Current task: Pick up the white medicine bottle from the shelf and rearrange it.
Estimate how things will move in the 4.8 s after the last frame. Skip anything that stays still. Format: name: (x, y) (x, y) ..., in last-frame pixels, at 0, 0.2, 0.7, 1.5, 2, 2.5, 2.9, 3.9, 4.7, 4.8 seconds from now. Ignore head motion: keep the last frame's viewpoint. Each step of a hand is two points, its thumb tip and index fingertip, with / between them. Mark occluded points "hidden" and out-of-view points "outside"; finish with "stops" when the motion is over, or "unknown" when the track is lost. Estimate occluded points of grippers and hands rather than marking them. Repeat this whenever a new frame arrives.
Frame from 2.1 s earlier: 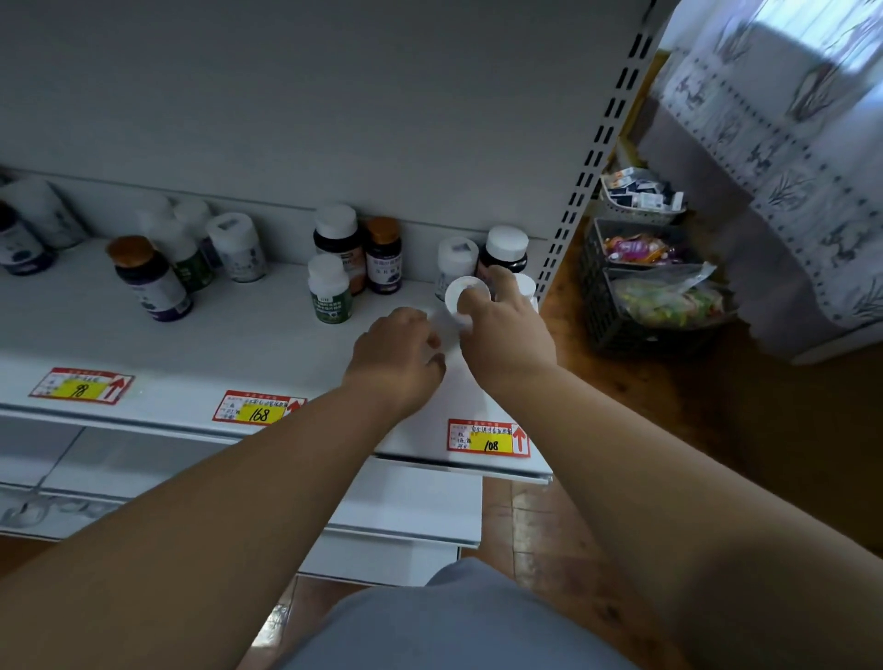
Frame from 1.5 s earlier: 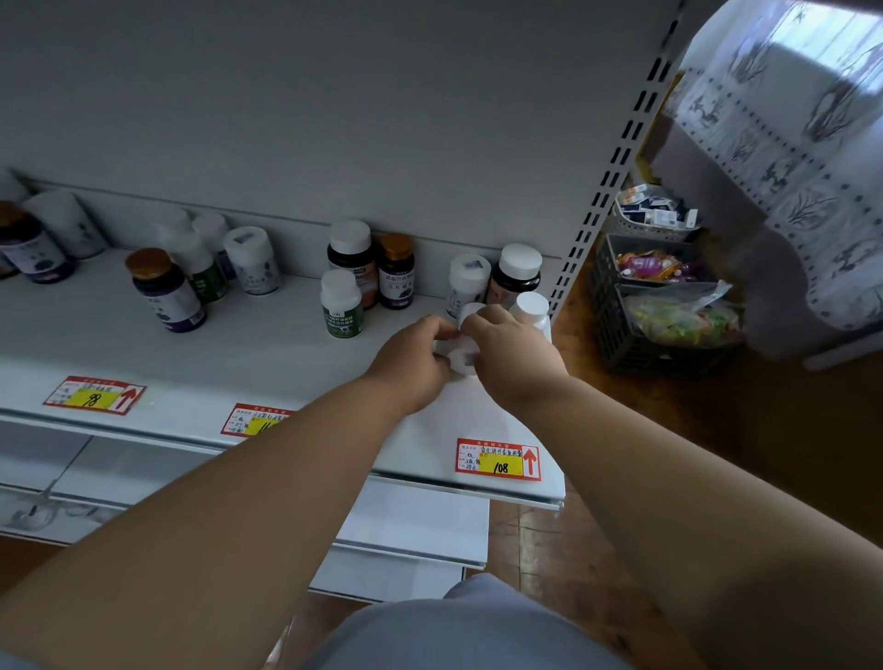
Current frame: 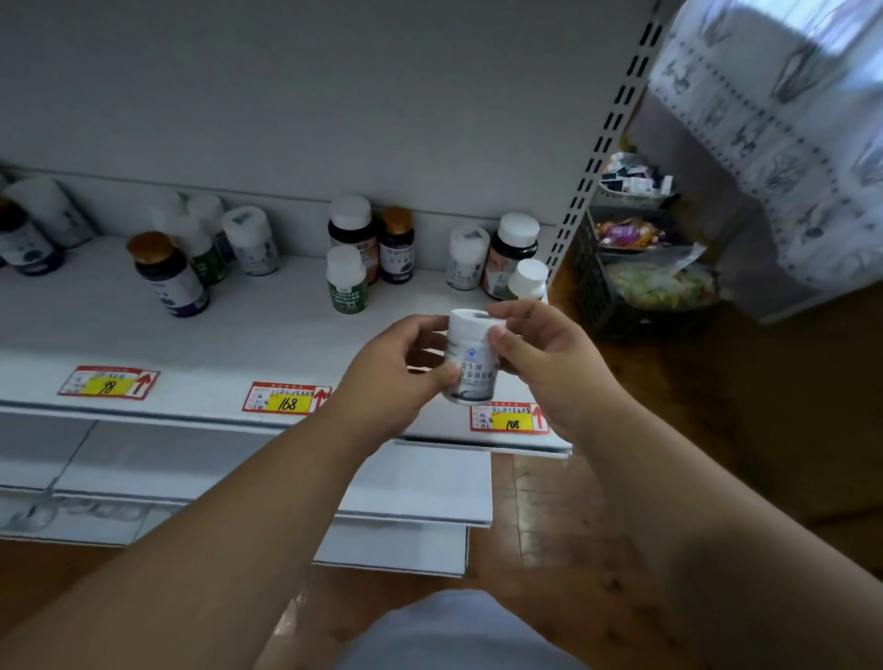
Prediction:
green-label medicine bottle: (526, 283) (526, 283) (526, 283) (526, 283) (526, 283) (525, 291) (518, 281) (191, 438) outside outside
left hand: (455, 366)/(453, 321) (466, 365)/(463, 320) (460, 364)/(458, 326) (458, 371)/(454, 327) (485, 300)/(495, 273) (497, 287)/(505, 266) (501, 308)/(498, 265) (208, 476)/(178, 432) outside outside
right hand: (491, 329)/(488, 316) (485, 341)/(494, 322) (475, 360)/(489, 339) (469, 368)/(487, 340) (522, 294)/(534, 272) (522, 276)/(532, 261) (538, 221)/(532, 229) (191, 376)/(177, 366) outside outside

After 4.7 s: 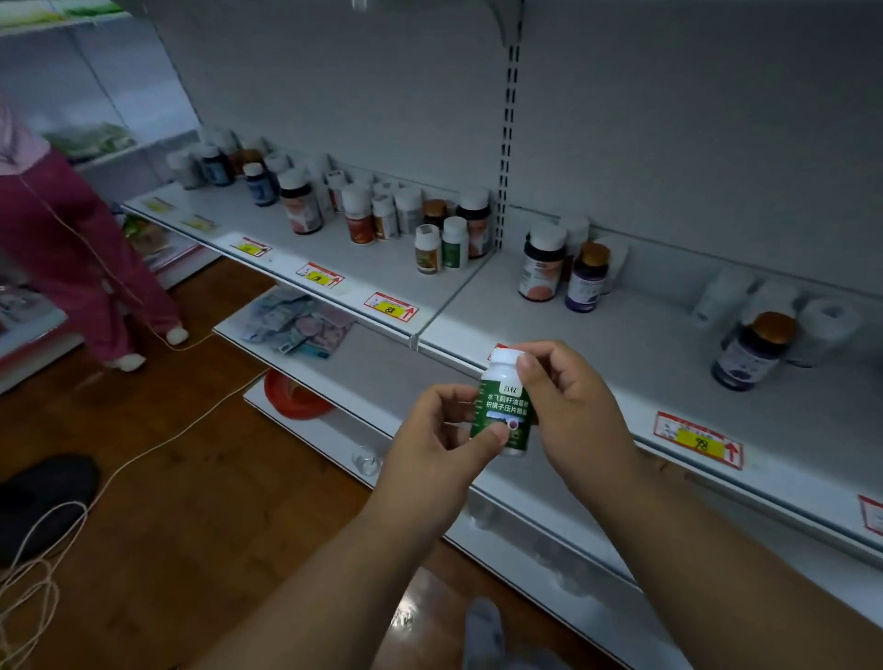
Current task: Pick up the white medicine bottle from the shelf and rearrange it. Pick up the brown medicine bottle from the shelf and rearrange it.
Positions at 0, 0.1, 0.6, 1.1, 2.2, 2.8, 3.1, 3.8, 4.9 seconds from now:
green-label medicine bottle: (504, 402) (485, 370) (366, 276) (321, 308) (609, 420) (694, 480) (783, 492) outside outside
left hand: (502, 428)/(485, 398) (486, 392)/(469, 366) (369, 296)/(361, 277) (314, 329)/(326, 307) (584, 442)/(592, 411) (665, 487)/(679, 464) (751, 510)/(763, 472) outside outside
right hand: (521, 356)/(507, 357) (503, 330)/(490, 334) (390, 254)/(382, 255) (357, 292)/(351, 283) (630, 405)/(632, 388) (726, 472)/(731, 457) (821, 486)/(833, 458) outside outside

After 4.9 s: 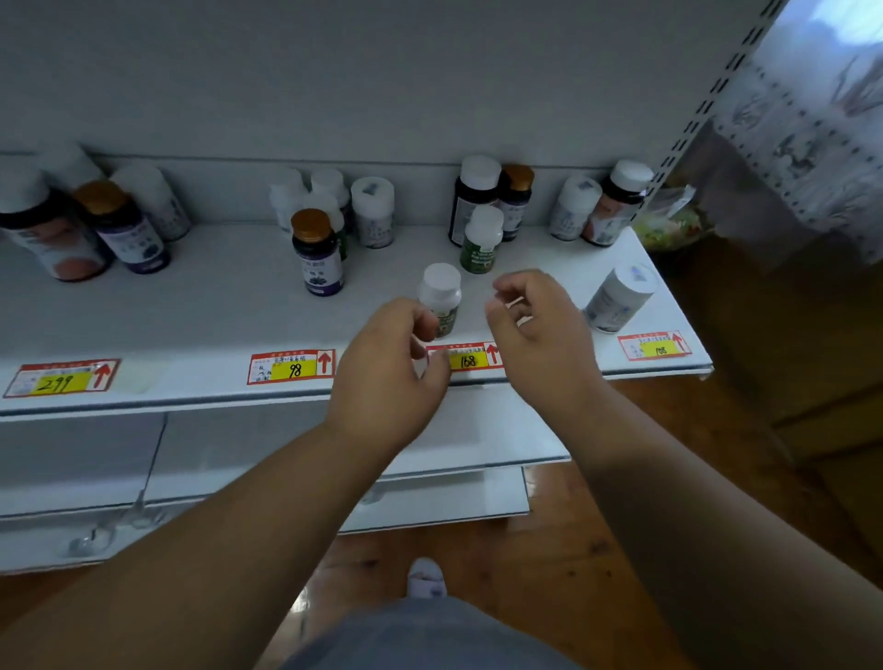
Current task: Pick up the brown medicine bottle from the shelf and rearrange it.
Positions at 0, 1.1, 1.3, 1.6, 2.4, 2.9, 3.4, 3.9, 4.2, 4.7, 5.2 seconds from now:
white medicine bottle: (574, 207) (574, 207) (571, 211) (565, 218) (622, 218) (694, 293) (765, 284) (707, 285) (712, 285) (728, 284) (728, 284)
left hand: (445, 354)/(436, 334) (586, 232)/(582, 220) (573, 228)/(573, 215) (561, 233)/(559, 222) (608, 244)/(592, 223) (672, 316)/(653, 293) (743, 319)/(716, 270) (706, 355)/(724, 334) (703, 351)/(726, 339) (675, 218)/(693, 204) (641, 217)/(654, 203)
right hand: (493, 303)/(495, 288) (597, 205)/(593, 194) (596, 212)/(586, 196) (593, 209)/(581, 189) (643, 167)/(627, 175) (715, 214)/(663, 241) (760, 259)/(759, 241) (685, 298)/(696, 274) (684, 300)/(694, 276) (675, 197)/(666, 181) (622, 192)/(639, 171)

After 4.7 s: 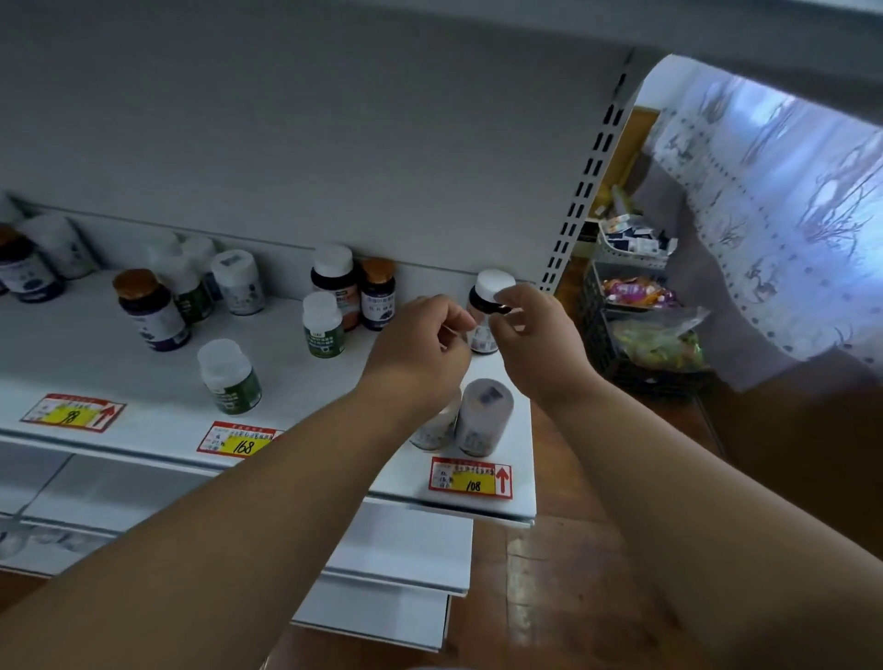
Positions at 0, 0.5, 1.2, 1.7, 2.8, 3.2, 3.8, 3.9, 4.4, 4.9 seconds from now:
brown medicine bottle with white cap: (487, 309) (484, 312) (469, 334) (302, 413) outside outside outside stops
left hand: (460, 333)/(473, 322) (447, 327)/(459, 315) (433, 320)/(448, 321) (249, 440)/(259, 408) outside outside outside outside outside outside
right hand: (494, 312)/(496, 294) (479, 299)/(498, 281) (500, 274)/(491, 277) (314, 339)/(294, 335) outside outside outside outside outside outside

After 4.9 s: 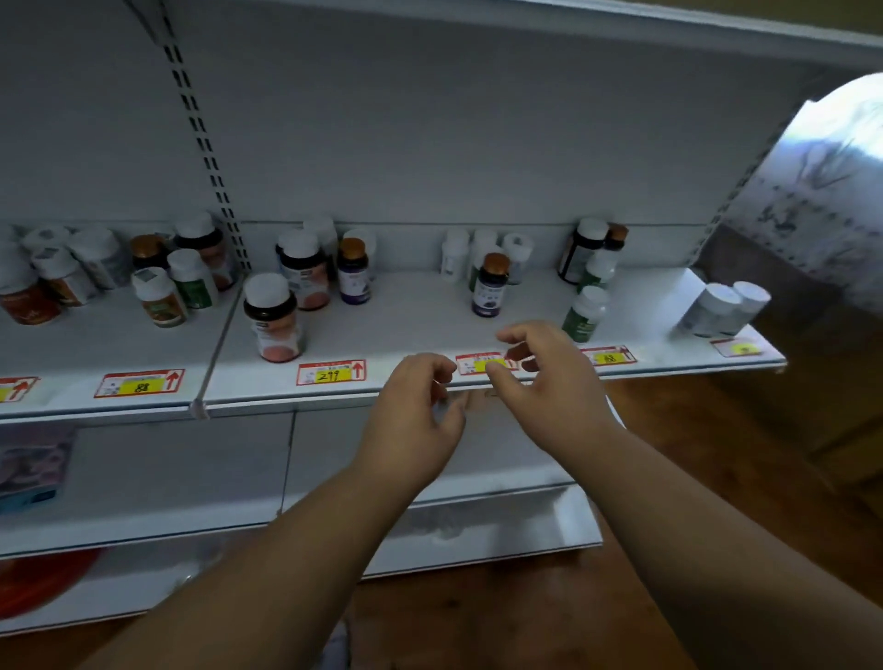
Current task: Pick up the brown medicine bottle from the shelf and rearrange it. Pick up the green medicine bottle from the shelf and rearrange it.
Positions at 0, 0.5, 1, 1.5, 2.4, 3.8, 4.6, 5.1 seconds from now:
green-label medicine bottle: (597, 271) (597, 271) (597, 271) (607, 270) (658, 285) (618, 311) stops
brown medicine bottle with white cap: (581, 250) (581, 250) (581, 250) (581, 250) (581, 250) (581, 250) (583, 254) (597, 230)
left hand: (458, 404)/(455, 375) (541, 346)/(541, 325) (613, 255)/(617, 243) (620, 260)/(610, 241) (669, 299)/(660, 266) (620, 275)/(613, 256) (582, 254)/(579, 254) (619, 227)/(588, 213)
right hand: (490, 363)/(498, 334) (567, 333)/(576, 310) (637, 267)/(630, 250) (616, 256)/(626, 247) (673, 259)/(681, 246) (633, 261)/(630, 255) (592, 242)/(598, 226) (632, 180)/(632, 183)

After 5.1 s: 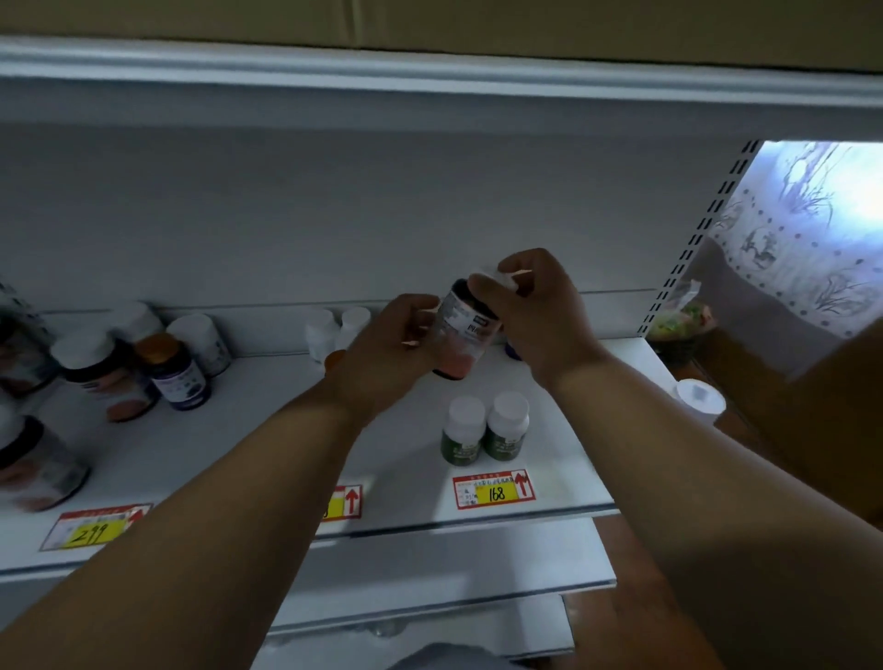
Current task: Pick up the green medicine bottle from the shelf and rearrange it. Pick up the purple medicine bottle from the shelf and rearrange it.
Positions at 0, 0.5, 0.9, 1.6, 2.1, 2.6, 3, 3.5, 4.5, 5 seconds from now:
brown medicine bottle with white cap: (464, 326) (315, 435) (154, 499) (136, 446) (95, 448) stops
purple medicine bottle with orange cap: (512, 348) (512, 348) (512, 348) (512, 348) (512, 348) (512, 348) (512, 348) (522, 331) (344, 442) (272, 447)
left hand: (463, 339)/(443, 307) (305, 506)/(289, 423) (63, 564)/(86, 489) (41, 550)/(63, 504) (43, 543)/(51, 509) (236, 464)/(239, 438) (451, 374)/(450, 355) (500, 339)/(497, 324) (297, 500)/(299, 431) (210, 473)/(232, 449)
right hand: (472, 275)/(495, 269) (267, 373)/(323, 371) (34, 453)/(130, 434) (46, 437)/(101, 412) (15, 445)/(17, 394) (276, 393)/(285, 378) (496, 337)/(504, 324) (522, 335)/(525, 308) (311, 376)/(356, 393) (222, 446)/(259, 417)

